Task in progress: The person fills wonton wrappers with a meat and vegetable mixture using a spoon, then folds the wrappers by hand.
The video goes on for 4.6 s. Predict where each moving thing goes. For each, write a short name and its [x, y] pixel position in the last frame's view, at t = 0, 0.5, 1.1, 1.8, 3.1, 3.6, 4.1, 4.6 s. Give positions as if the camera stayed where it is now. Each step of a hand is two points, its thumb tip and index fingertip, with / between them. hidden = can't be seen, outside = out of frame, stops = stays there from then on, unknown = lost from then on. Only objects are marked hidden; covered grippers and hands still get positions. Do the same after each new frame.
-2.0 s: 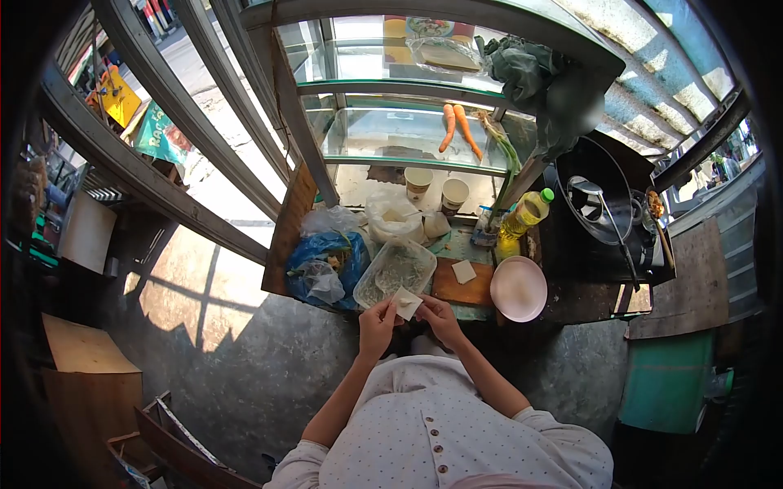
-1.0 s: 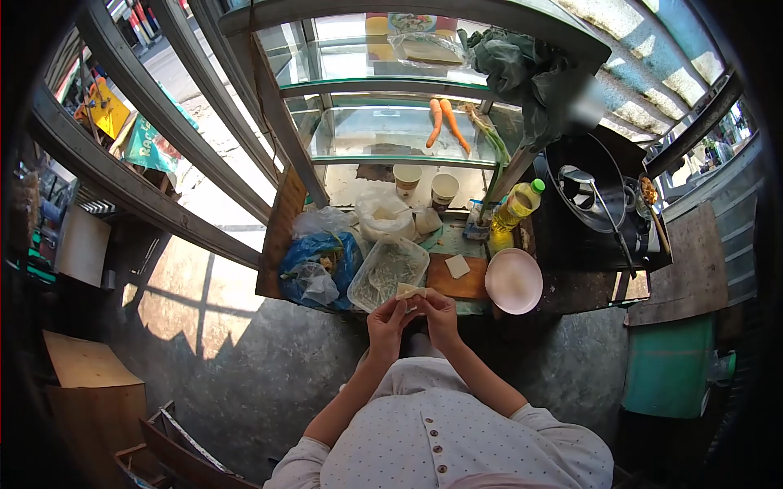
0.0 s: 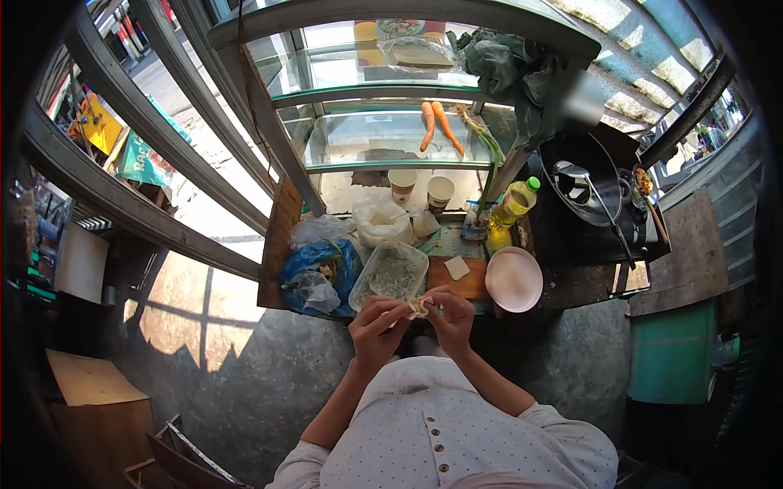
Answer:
square wonton wrapper: [417, 307] [427, 316] [519, 280] hidden hidden hidden hidden hidden
square wonton wrapper: [456, 268] [456, 268] [456, 268] [456, 268] [450, 271] [450, 274] [450, 273] [380, 325]
left hand: [410, 314]/[408, 307] [420, 320]/[420, 310] [418, 308]/[417, 301] [389, 314]/[390, 310] [384, 312]/[387, 310] [381, 312]/[385, 309] [379, 311]/[382, 309] [383, 322]/[388, 318]
right hand: [422, 307]/[421, 300] [431, 316]/[433, 308] [521, 284]/[524, 281] [453, 274]/[460, 254] [456, 271]/[452, 264] [455, 272]/[451, 263] [452, 268]/[453, 262] [391, 304]/[383, 294]

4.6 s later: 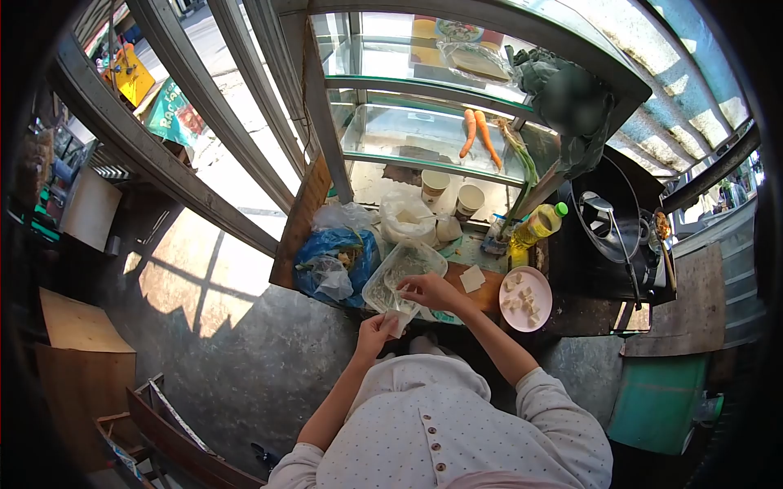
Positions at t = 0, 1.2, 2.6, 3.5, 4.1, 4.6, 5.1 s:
square wonton wrapper: [398, 323] hidden [396, 293] [371, 282] [404, 296] [406, 301] [409, 285]
metal spoon: [400, 297] [400, 304] [430, 289] [448, 273] hidden hidden hidden
left hand: [396, 319]/[401, 316] [401, 356]/[402, 351] [382, 288]/[394, 282] [358, 280]/[371, 276] [391, 289]/[402, 284] [398, 290]/[403, 284] [402, 295]/[406, 287]
right hand: [407, 304]/[401, 292] [402, 299]/[407, 301] [469, 291]/[461, 299] [468, 283]/[461, 287] [415, 299]/[406, 289] [415, 301]/[410, 299] [418, 292]/[414, 289]

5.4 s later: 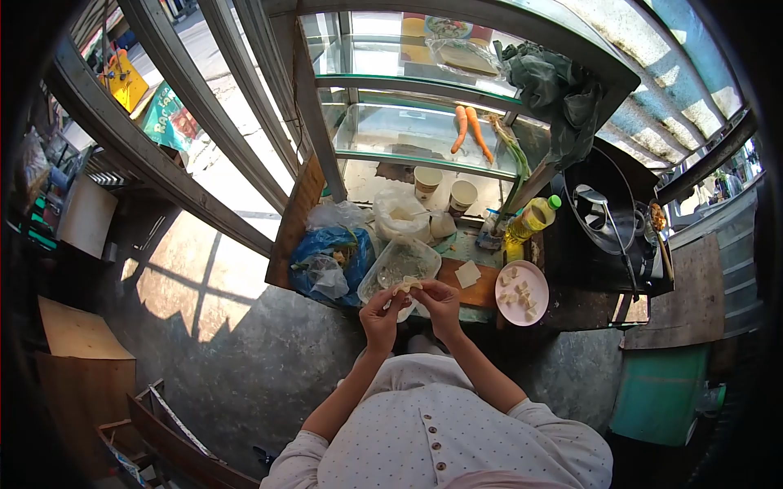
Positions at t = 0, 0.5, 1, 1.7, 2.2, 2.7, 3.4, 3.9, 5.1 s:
square wonton wrapper: [407, 287] [419, 290] [427, 302] [525, 286] hidden hidden hidden hidden hidden
square wonton wrapper: [467, 274] [467, 274] [467, 274] [467, 274] [467, 274] [465, 272] [388, 335] [388, 343] [391, 350]
metal spoon: hidden hidden hidden hidden hidden hidden [391, 305] [391, 289] [417, 299]
left hand: [399, 295]/[401, 287] [409, 306]/[411, 295] [417, 305]/[417, 296] [435, 306]/[436, 299] [415, 309]/[420, 305] [394, 316]/[400, 311] [391, 333]/[386, 318] [388, 345]/[380, 318] [390, 350]/[382, 319]
right hand: [415, 292]/[412, 286] [423, 297]/[423, 290] [428, 303]/[429, 297] [524, 292]/[525, 289] [477, 283]/[486, 274] [465, 276]/[473, 273] [396, 304]/[385, 297] [392, 291]/[392, 288] [428, 289]/[421, 294]

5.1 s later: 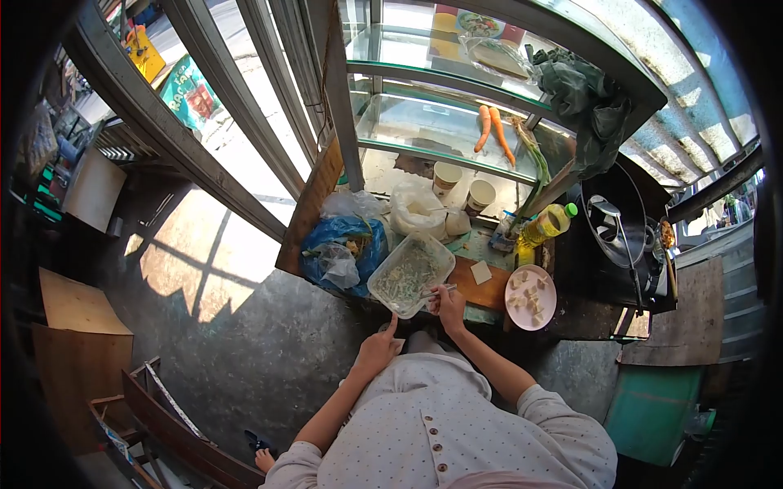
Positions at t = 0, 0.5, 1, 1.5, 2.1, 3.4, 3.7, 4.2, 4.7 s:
square wonton wrapper: [399, 345] [405, 285] [426, 280] [424, 288] [386, 296] [393, 324] [389, 318] [405, 288] [411, 290]
metal spoon: [428, 296] [442, 273] [450, 282] [451, 287] [453, 278] [425, 291] [427, 279] [438, 284] [446, 283]
left hand: [397, 345]/[392, 313] [393, 284]/[398, 279] [406, 281]/[413, 274] [405, 290]/[411, 280] [370, 297]/[375, 289] [390, 320]/[393, 316] [381, 313]/[386, 309] [392, 285]/[398, 278] [396, 286]/[403, 279]
right hand: [441, 286]/[433, 291] [479, 278]/[468, 278] [487, 285]/[481, 290] [488, 289]/[482, 293] [477, 284]/[470, 285] [434, 281]/[429, 289] [462, 278]/[450, 280] [475, 283]/[470, 288] [484, 283]/[479, 288]

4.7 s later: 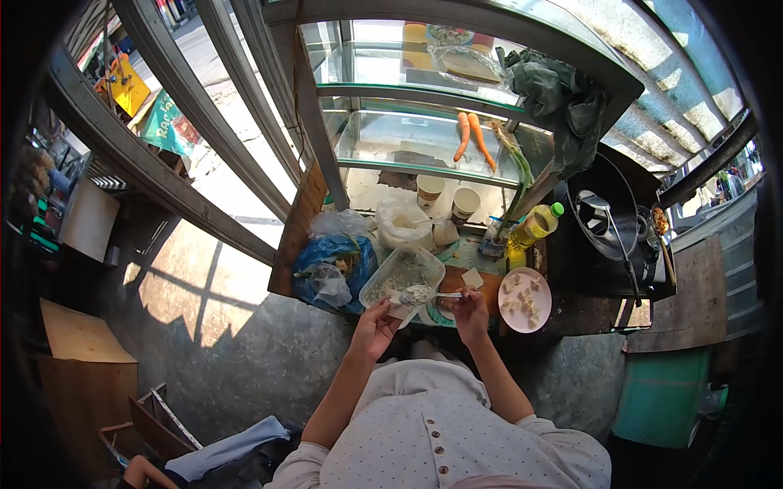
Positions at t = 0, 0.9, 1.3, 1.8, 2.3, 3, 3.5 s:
square wonton wrapper: [396, 306] [403, 306] [406, 306] [416, 293] [423, 293] [425, 305] [482, 299]
left hand: [384, 302]/[391, 295] [393, 306]/[397, 296] [398, 307]/[404, 298] [413, 311]/[412, 296] [417, 305]/[415, 294] [419, 310]/[420, 298] [456, 315]/[457, 299]
right hand: [472, 292]/[468, 297] [413, 311]/[409, 302] [414, 307]/[408, 305] [426, 296]/[422, 294] [429, 299]/[427, 293] [430, 308]/[428, 302] [483, 305]/[484, 297]

